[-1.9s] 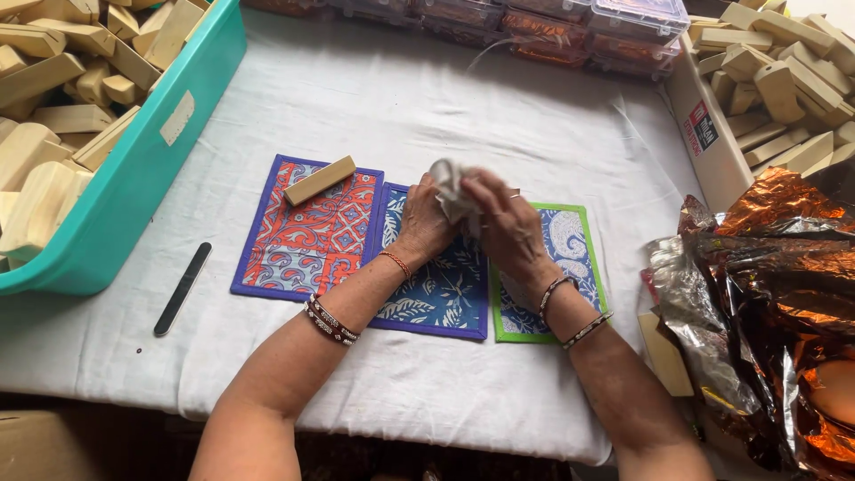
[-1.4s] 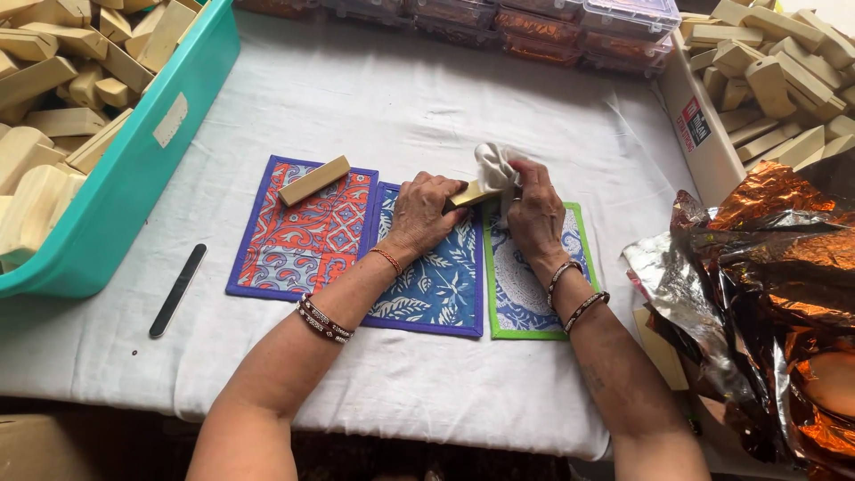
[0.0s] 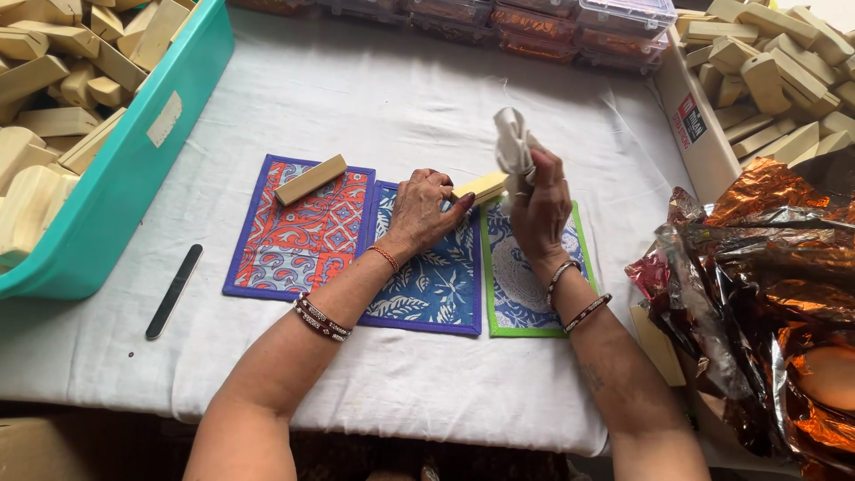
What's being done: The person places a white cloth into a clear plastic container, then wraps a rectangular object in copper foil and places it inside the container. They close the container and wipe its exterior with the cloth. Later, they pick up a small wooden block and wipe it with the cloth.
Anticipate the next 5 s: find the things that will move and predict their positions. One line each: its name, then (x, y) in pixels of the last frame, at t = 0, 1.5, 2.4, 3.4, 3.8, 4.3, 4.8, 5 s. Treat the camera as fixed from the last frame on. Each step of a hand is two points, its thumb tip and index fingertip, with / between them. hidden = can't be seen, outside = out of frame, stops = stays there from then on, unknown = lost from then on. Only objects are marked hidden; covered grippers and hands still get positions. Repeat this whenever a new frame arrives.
white cloth: (513, 150) (531, 158) (518, 158) (522, 156) (523, 158) (521, 157) (525, 153) (464, 174)
left hand: (472, 205)/(453, 204) (462, 183)/(464, 185) (440, 151)/(443, 179) (292, 111)/(269, 80) (210, 50)/(194, 55) (175, 3)/(156, 6) (463, 169)/(449, 136) (473, 213)/(459, 175)
right hand: (519, 176)/(525, 154) (546, 168)/(549, 154) (536, 166)/(541, 149) (545, 176)/(547, 154) (546, 176)/(546, 154) (544, 178)/(544, 156) (545, 175)/(548, 150) (495, 181)/(492, 157)

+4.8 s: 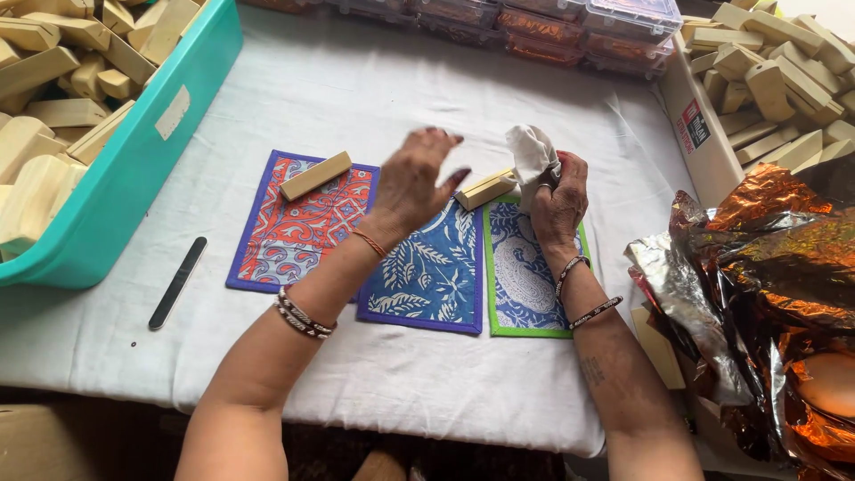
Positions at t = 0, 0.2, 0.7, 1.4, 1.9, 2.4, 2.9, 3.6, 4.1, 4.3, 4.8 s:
white cloth: (532, 158) (471, 177) (460, 185) (468, 178) (500, 177) (497, 179) (598, 166) (608, 196) stops
grooved wooden block: (486, 190) (484, 192) (477, 193) (466, 195) (400, 131) (308, 162) (321, 162) (479, 195) (468, 192) hidden hidden
plain wooden block: (317, 175) (317, 175) (317, 175) (317, 175) (317, 175) (318, 181) (326, 177) (480, 206) (470, 201) hidden hidden
left hand: (469, 172)/(457, 139) (478, 216)/(465, 178) (458, 216)/(453, 203) (465, 205)/(451, 193) (391, 139)/(376, 126) (321, 177)/(296, 150) (329, 187)/(311, 142) (481, 219)/(489, 162) (469, 212)/(473, 164) (474, 192)/(474, 156) (493, 198)/(470, 203)
right hand: (551, 181)/(554, 155) (500, 185)/(499, 161) (472, 205)/(477, 190) (486, 197)/(483, 174) (523, 189)/(518, 174) (521, 188)/(516, 172) (606, 187)/(618, 160) (480, 205)/(484, 176) (478, 217)/(475, 175) (479, 217)/(462, 185) (463, 227)/(448, 206)

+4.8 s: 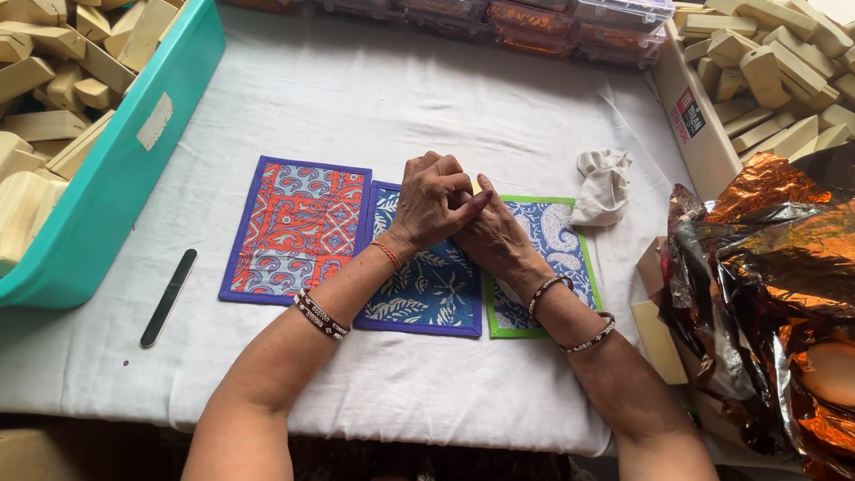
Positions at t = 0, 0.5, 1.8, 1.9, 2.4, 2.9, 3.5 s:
left hand: (488, 194)/(464, 199) (489, 210)/(471, 206) (455, 209)/(462, 161) (455, 208)/(463, 160) (461, 205)/(467, 158) (456, 208)/(465, 167) (458, 210)/(462, 167)
right hand: (458, 223)/(443, 203) (457, 220)/(443, 203) (476, 207)/(470, 168) (478, 206)/(473, 164) (475, 206)/(474, 166) (473, 205)/(481, 160) (469, 207)/(474, 168)

